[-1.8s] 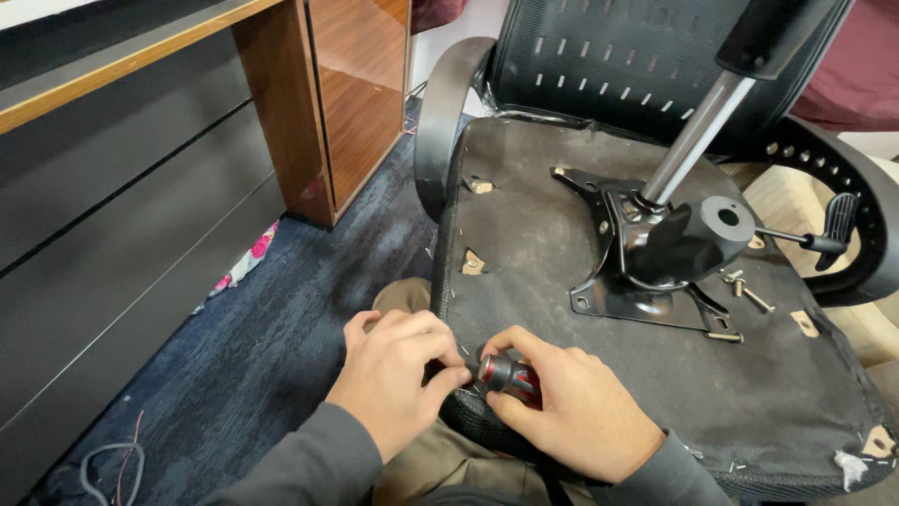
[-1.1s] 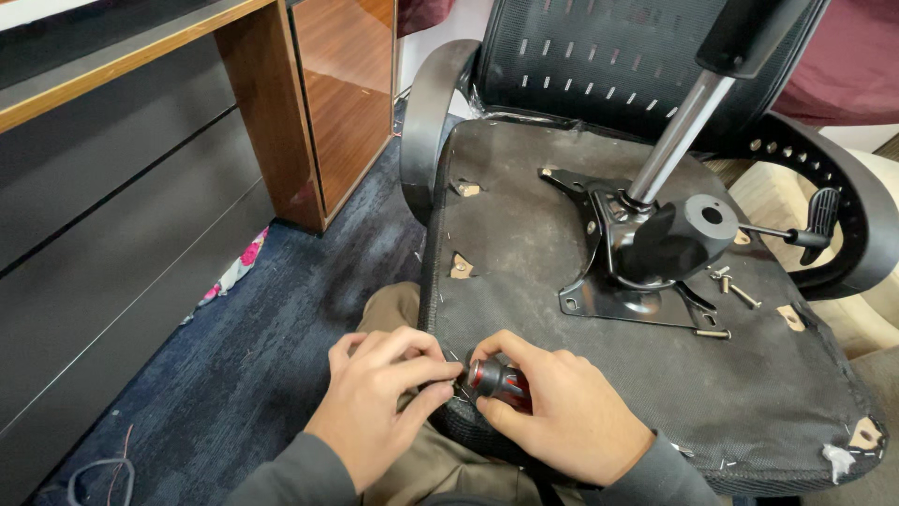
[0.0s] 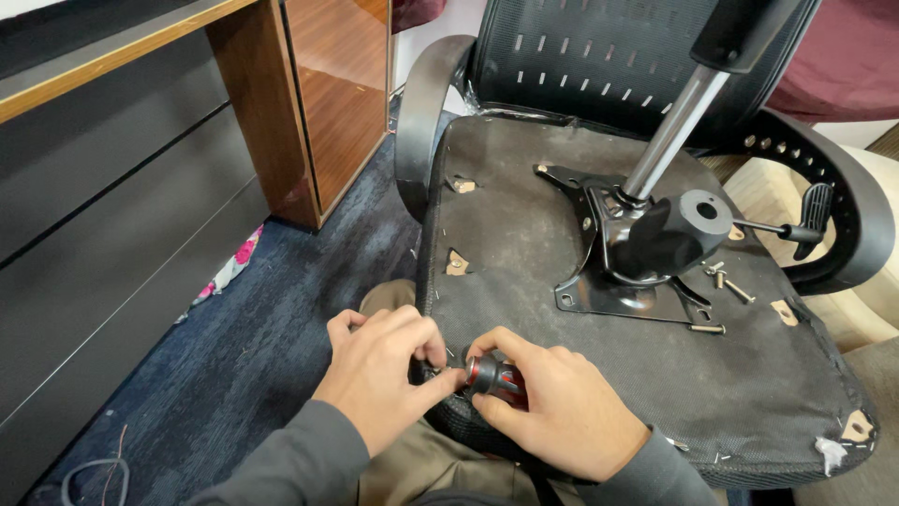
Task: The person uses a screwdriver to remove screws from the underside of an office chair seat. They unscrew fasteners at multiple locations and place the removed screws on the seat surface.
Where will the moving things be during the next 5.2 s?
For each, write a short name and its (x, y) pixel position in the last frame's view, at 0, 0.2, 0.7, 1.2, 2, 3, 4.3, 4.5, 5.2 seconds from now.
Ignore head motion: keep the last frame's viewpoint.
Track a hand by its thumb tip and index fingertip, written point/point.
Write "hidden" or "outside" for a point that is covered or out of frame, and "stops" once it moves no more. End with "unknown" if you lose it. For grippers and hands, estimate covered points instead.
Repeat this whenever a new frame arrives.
left hand: (448, 384)/(428, 369) (452, 383)/(453, 370) (456, 384)/(443, 371) (428, 374)/(436, 340) (456, 376)/(441, 362) (446, 384)/(452, 363) (444, 378)/(446, 362) (449, 388)/(454, 359) (447, 387)/(448, 348)
right hand: (475, 402)/(473, 357) (480, 403)/(474, 358) (478, 403)/(472, 360) (489, 419)/(454, 364) (475, 418)/(462, 366) (473, 422)/(462, 369) (476, 416)/(465, 369) stops

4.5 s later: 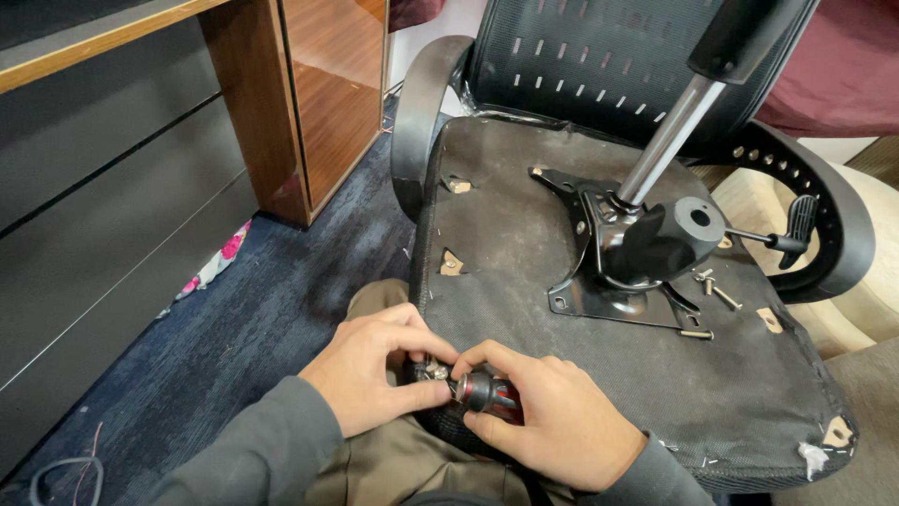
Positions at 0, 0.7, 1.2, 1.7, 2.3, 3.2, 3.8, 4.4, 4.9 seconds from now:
left hand: (443, 395)/(449, 366) (442, 394)/(443, 355) (446, 382)/(448, 357) (448, 392)/(442, 365) (448, 386)/(414, 372) (435, 382)/(442, 366) (437, 391)/(420, 365) (440, 381)/(450, 354) (440, 385)/(431, 366)

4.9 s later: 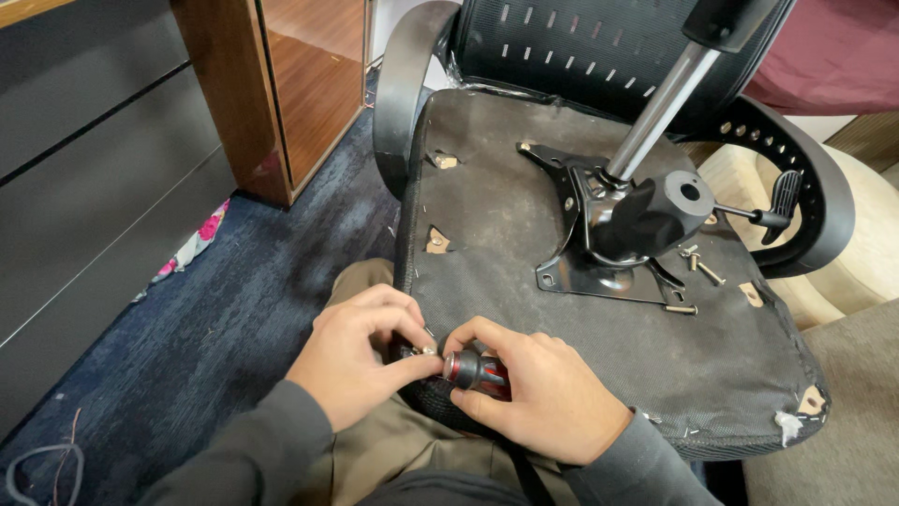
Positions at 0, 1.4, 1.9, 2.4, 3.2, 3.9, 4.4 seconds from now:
left hand: (434, 367)/(425, 348) (441, 378)/(439, 343) (440, 369)/(437, 345) (437, 370)/(441, 354) (424, 351)/(439, 348) (442, 356)/(442, 346) (429, 352)/(434, 341)

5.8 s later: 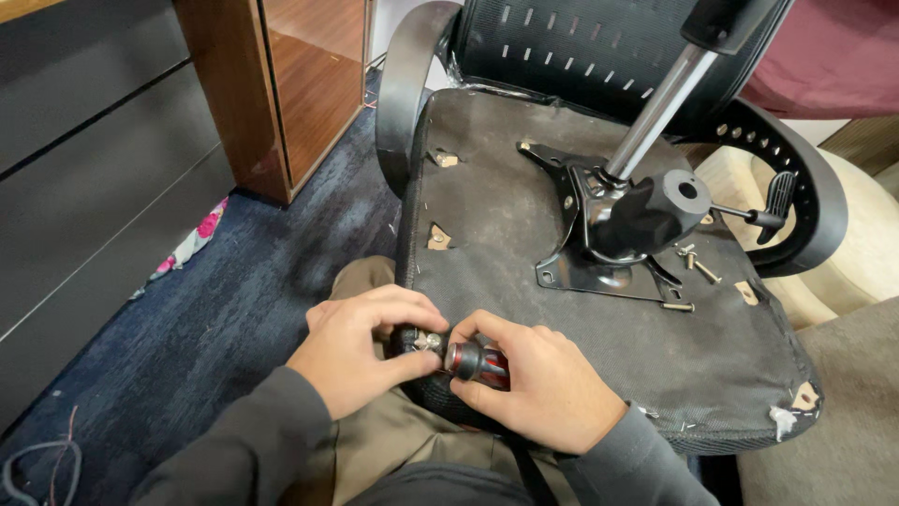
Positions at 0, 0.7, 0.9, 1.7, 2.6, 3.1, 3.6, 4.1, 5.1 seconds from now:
red and black screwdriver: (478, 364) (478, 362) (480, 365) (515, 361) (550, 345) (545, 369) (608, 394) (675, 386) (730, 357)
black office chair with upturned seat: (596, 261) (596, 261) (596, 261) (596, 261) (601, 267) (605, 267) (597, 259) (610, 269) (617, 265)
silver screw: (434, 342) (446, 333) (459, 314) (632, 298) stops
left hand: (431, 364)/(433, 334) (437, 348)/(435, 337) (449, 320)/(454, 316) (498, 270)/(505, 265) (440, 293)/(408, 237) (447, 301)/(397, 269) (487, 341)/(433, 294) (444, 187)/(379, 150) (475, 271)/(421, 211)
right hand: (452, 390)/(459, 350) (458, 389)/(458, 343) (464, 394)/(461, 344) (495, 391)/(512, 365) (520, 357)/(544, 303) (517, 434)/(523, 346) (589, 458)/(570, 359) (622, 398)/(673, 366) (681, 354)/(730, 346)

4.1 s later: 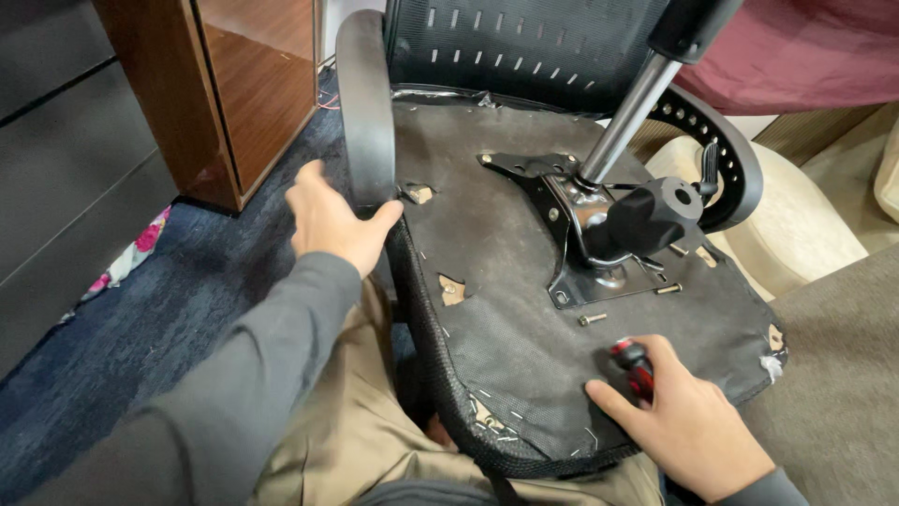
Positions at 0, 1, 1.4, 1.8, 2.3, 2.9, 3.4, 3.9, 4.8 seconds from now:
red and black screwdriver: (635, 370) (678, 337) (657, 354) (704, 347) (745, 358) (705, 252) (627, 263) (600, 242) (592, 248)
black office chair with upturned seat: (567, 268) (578, 269) (557, 265) (568, 265) (571, 280) (553, 284) stops
silver screw: (451, 291) (451, 291) (451, 291) (451, 291) (451, 291) (451, 291) (490, 338) (484, 343) (482, 347)
left hand: (401, 203)/(325, 168) (445, 287)/(382, 231) (450, 281)/(440, 292) (462, 275)/(446, 304) (480, 330)/(470, 344) (451, 305)/(444, 302) (476, 340)/(480, 331) (472, 344)/(477, 333) (463, 330)/(474, 321)
right hand: (592, 388)/(630, 350) (638, 341)/(675, 326) (633, 363)/(665, 348) (680, 356)/(726, 348) (716, 364)/(760, 364) (723, 216)/(700, 219) (656, 237)/(643, 226) (584, 258)/(596, 210) (593, 249)/(601, 201)

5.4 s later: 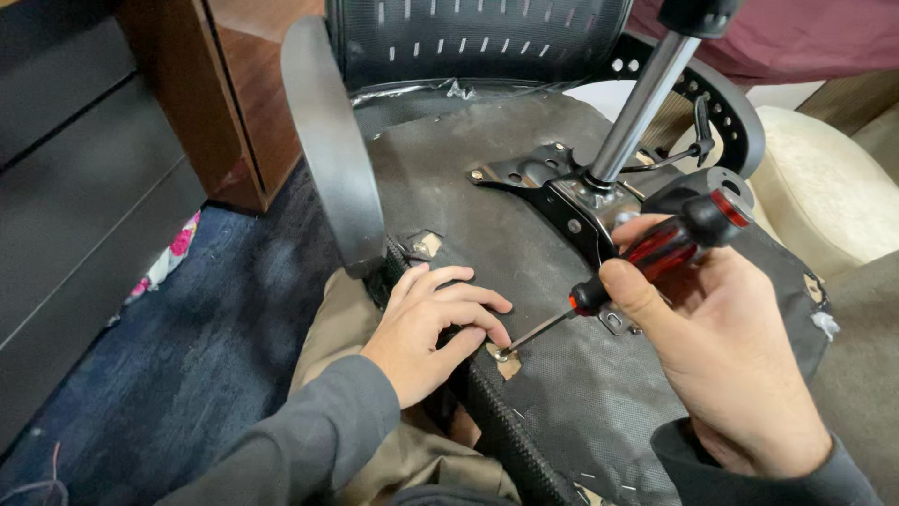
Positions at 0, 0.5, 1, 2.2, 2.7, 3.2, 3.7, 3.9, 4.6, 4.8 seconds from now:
red and black screwdriver: (628, 270) (620, 265) (633, 268) (626, 270) (646, 290) (639, 271) (653, 289) (639, 280) (618, 259) (636, 278)
left hand: (481, 337)/(496, 345) (489, 357)/(497, 349) stops
right hand: (614, 272)/(626, 231) (607, 280)/(617, 230) (624, 269)/(633, 216) (610, 285)/(633, 241) (625, 279)/(638, 225) (606, 280)/(622, 245) (632, 292)/(639, 244) (633, 305)/(633, 252) (606, 285)/(615, 233) (592, 285)/(612, 233)

